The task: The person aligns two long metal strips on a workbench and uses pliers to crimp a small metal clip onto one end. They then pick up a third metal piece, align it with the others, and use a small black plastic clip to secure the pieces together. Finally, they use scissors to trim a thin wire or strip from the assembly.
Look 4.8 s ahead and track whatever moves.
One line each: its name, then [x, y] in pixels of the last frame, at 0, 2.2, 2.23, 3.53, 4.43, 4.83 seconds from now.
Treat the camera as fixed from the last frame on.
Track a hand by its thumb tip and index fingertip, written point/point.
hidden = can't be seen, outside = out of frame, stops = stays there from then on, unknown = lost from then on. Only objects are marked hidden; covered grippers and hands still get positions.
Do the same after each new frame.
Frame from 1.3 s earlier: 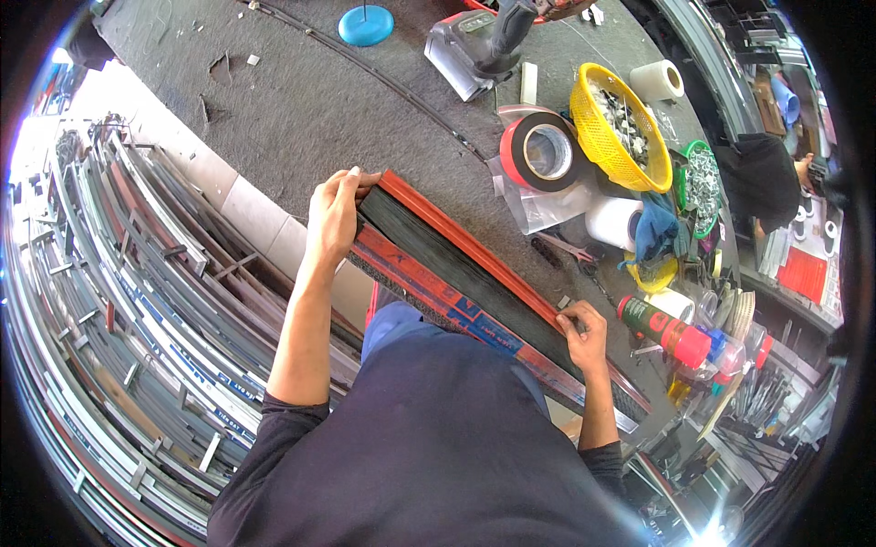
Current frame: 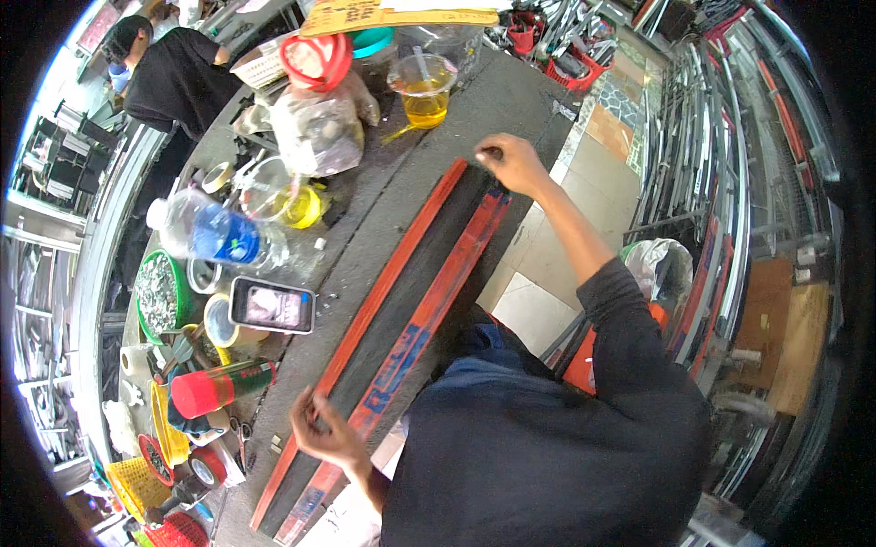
left hand: [314, 397]/[306, 391] [324, 380]/[301, 380] [317, 400]/[296, 401] [137, 411]/[133, 412] [247, 475]/[241, 468] [145, 358]/[140, 349]
right hand: [476, 157]/[479, 150] [481, 133]/[483, 130] [480, 133]/[481, 131] [402, 306]/[408, 303] [385, 338]/[391, 333] [416, 305]/[422, 302]

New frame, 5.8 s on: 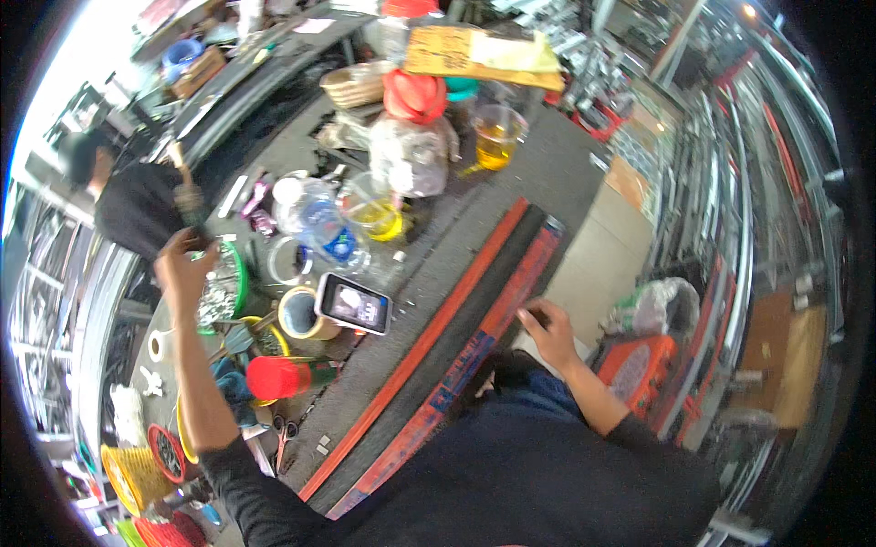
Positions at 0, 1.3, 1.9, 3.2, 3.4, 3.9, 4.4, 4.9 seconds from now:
long red metal strips with black pleated mesh: [435, 361] [408, 394] [424, 378] [423, 380] [419, 378] [413, 381] [413, 387] [435, 376]
metal pliers with green handles: [189, 200] [556, 161] [555, 236] [562, 242] [565, 247] [558, 244] [555, 239] [546, 191]
left hand: [216, 247]/[201, 234] [504, 233]/[491, 219] [511, 219]/[498, 216] [504, 217]/[496, 213] [503, 217]/[494, 215] [503, 218]/[494, 215] [505, 221]/[498, 213] [521, 220]/[511, 214]
right hand: [521, 312]/[521, 318] [543, 188]/[545, 189] [554, 225]/[527, 218] [557, 225]/[534, 226] [559, 230]/[538, 230] [552, 228]/[534, 228] [558, 227]/[540, 225] [563, 198]/[553, 194]

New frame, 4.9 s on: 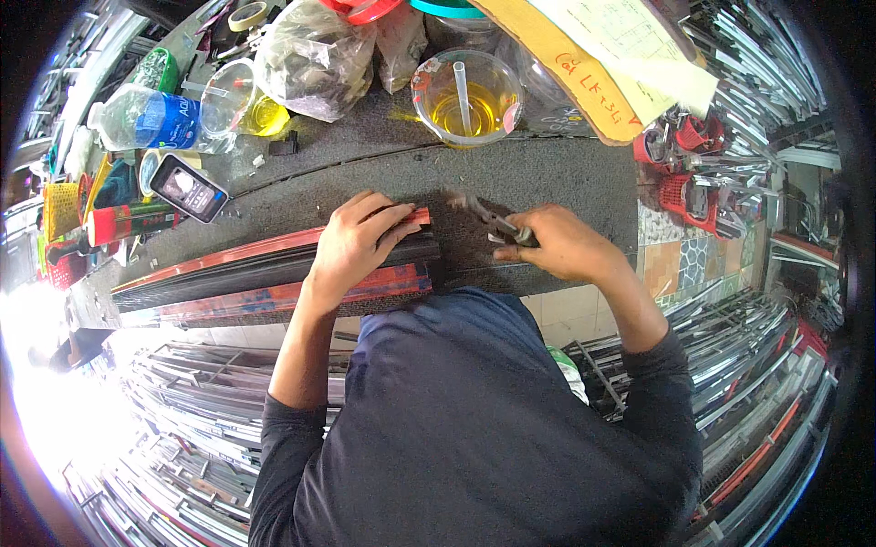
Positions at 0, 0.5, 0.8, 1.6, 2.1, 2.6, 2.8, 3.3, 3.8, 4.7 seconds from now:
long red metal strips with black pleated mesh: [267, 271] [268, 272] [269, 272] [272, 275] [271, 277] [263, 282] [261, 279] [269, 270] [262, 277] [226, 286]
metal pliers with green handles: [495, 224] [490, 243] [493, 249] [487, 248] [490, 248] [496, 250] [514, 236] [532, 212] stops
left hand: [413, 229]/[407, 211] [412, 251]/[407, 223] [411, 250]/[407, 222] [414, 251]/[410, 226] [417, 252]/[412, 227] [410, 254]/[416, 226] [414, 244]/[411, 215] [404, 228]/[397, 197] [415, 255]/[383, 195] [406, 281]/[393, 209]
right hand: [499, 255]/[508, 233] [516, 259]/[505, 241] [522, 263]/[508, 245] [507, 269]/[520, 247] [515, 269]/[531, 247] [525, 273]/[547, 250] [533, 261]/[545, 238] [545, 239]/[565, 217] [483, 235]/[493, 183] [429, 285]/[412, 204]

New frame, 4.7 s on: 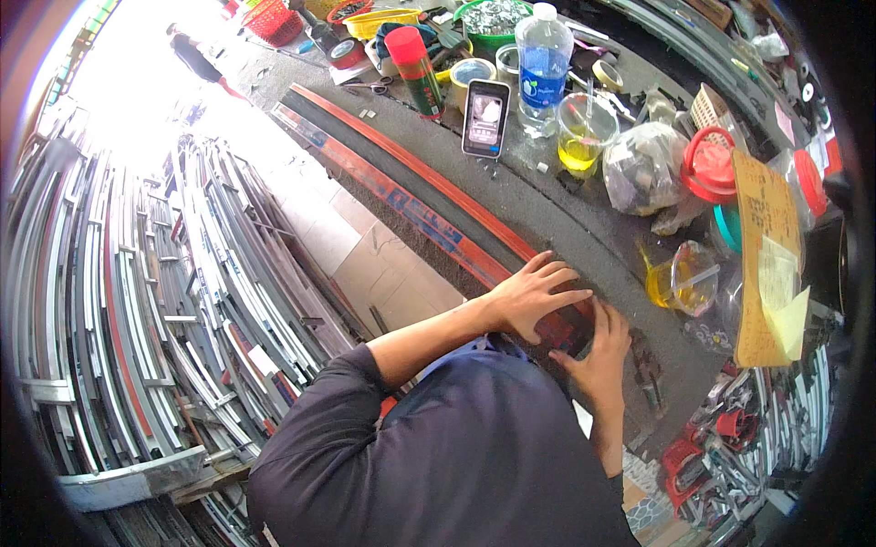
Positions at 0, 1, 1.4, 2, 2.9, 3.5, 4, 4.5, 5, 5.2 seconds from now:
long red metal strips with black pleated mesh: [424, 198] [397, 170] [390, 164] [410, 170] [410, 174] [437, 191] [443, 193] [443, 194] [447, 202] [450, 201]
metal pliers with green handles: [647, 375] [647, 375] [647, 375] [647, 375] [647, 375] [647, 375] [647, 375] [654, 375] [583, 262] [581, 211]
left hand: [535, 335]/[587, 289] [329, 159]/[357, 113] [332, 154]/[354, 119] [333, 144]/[358, 109] [343, 153]/[358, 113] [340, 144]/[350, 108] [337, 147]/[355, 105] [372, 190]/[400, 145] [377, 183]/[409, 147] [375, 180]/[408, 144]
right hand: [550, 353]/[596, 298] [496, 291]/[517, 221] [503, 294]/[526, 232] [503, 291]/[531, 230] [498, 294]/[531, 240] [494, 279]/[526, 232] [488, 275]/[526, 225] [643, 385]/[675, 371] [581, 288]/[607, 263] [581, 236]/[602, 210]

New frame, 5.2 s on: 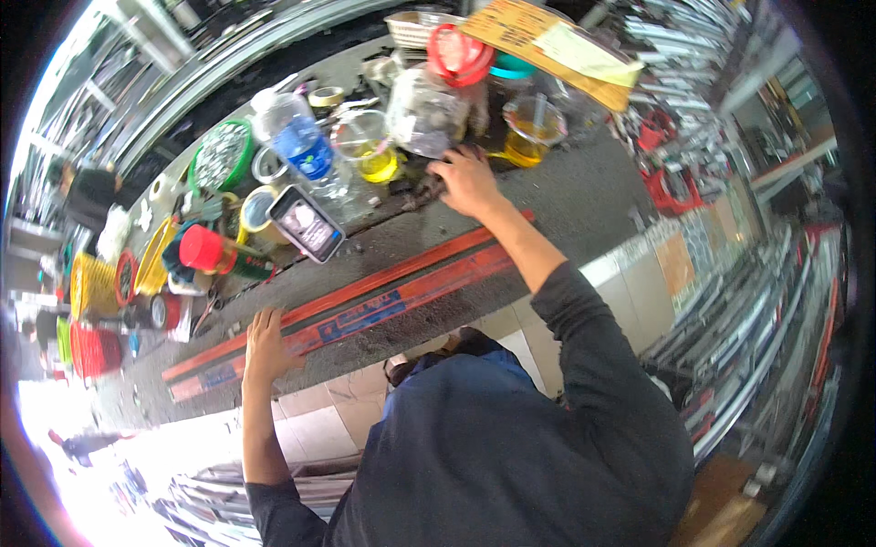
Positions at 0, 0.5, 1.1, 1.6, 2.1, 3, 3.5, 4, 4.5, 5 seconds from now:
long red metal strips with black pleated mesh: [353, 304] [364, 289] [346, 282] [346, 284] [344, 298] [327, 306] stops
left hand: [298, 361]/[281, 312] [293, 358]/[278, 310] [305, 343]/[285, 295] [305, 342]/[287, 290] [315, 343]/[280, 292] [508, 258]/[489, 211] [501, 256]/[481, 209] [501, 219]/[488, 205] [499, 209]/[489, 205] [500, 207]/[492, 205]
right hand: [446, 202]/[434, 172] [554, 238]/[551, 215] [563, 212]/[567, 211] [561, 215]/[566, 214] [602, 178]/[617, 187] [626, 174]/[634, 179] [632, 187]/[639, 193] [535, 217]/[539, 205] [521, 218]/[525, 208] [522, 219]/[525, 208]

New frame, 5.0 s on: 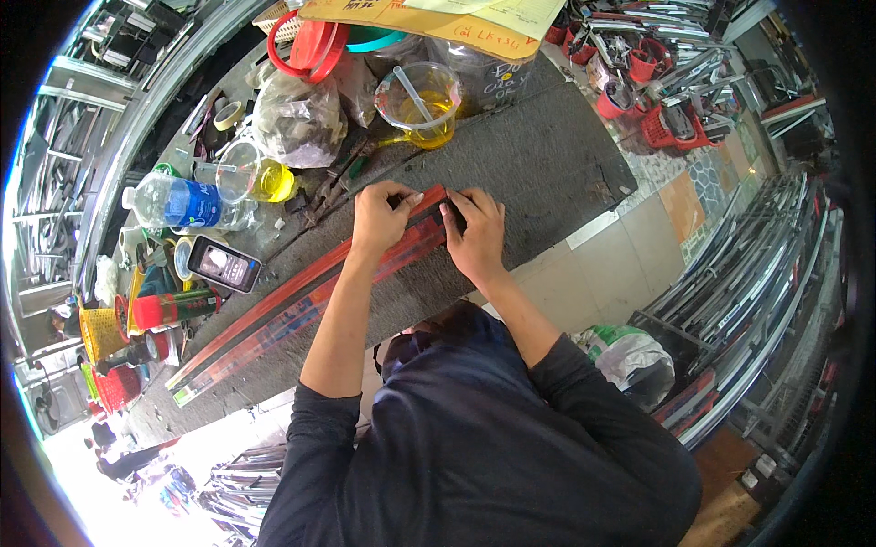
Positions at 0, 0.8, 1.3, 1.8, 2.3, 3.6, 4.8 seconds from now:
left hand: [418, 197]/[411, 194] [391, 283]/[354, 246] [332, 397]/[316, 395] [279, 431]/[274, 432] [195, 403]/[191, 401] [114, 467]/[114, 468] [189, 383]/[181, 375]
right hand: [444, 208]/[448, 193] [487, 218]/[479, 198] [503, 192]/[511, 182] [615, 125]/[633, 111] [288, 331]/[291, 324] [211, 342]/[208, 339] [207, 350]/[208, 344]

